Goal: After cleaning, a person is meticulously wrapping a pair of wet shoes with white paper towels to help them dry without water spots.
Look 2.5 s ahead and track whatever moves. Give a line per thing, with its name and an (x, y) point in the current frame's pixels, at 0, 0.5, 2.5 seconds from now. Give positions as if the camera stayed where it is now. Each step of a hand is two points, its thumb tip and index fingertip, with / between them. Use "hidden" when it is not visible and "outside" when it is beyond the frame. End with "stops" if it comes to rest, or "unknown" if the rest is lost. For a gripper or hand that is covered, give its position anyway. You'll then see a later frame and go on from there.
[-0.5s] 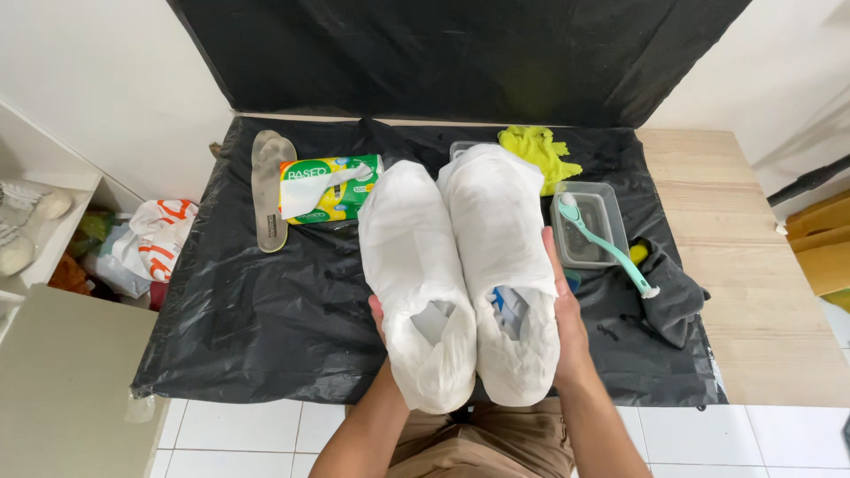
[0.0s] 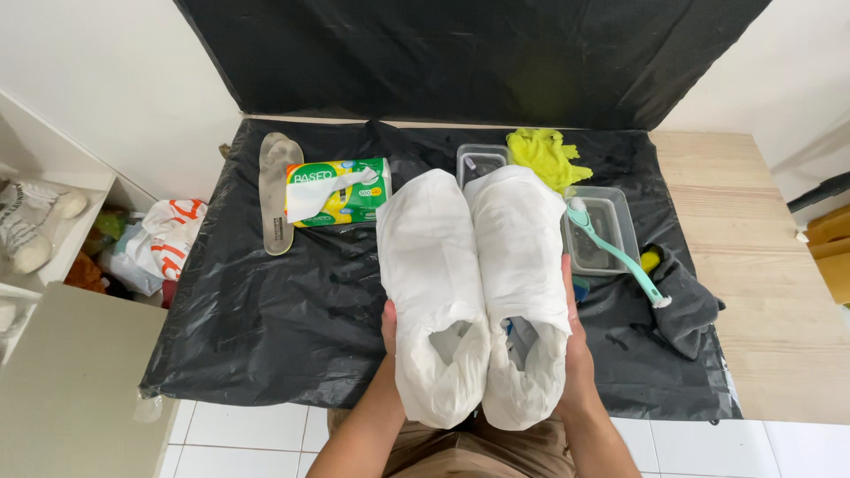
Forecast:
shoe wrapped in white paper towels: (433, 296) (431, 310) (423, 266)
shoe wrapped in white paper towels with blue tongue tag: (519, 293) (520, 299) (497, 263)
left hand: (388, 311)/(448, 272) (389, 327)/(437, 285) (497, 293)/(512, 276)
right hand: (559, 307)/(571, 268) (579, 314)/(569, 265) (515, 337)/(515, 299)

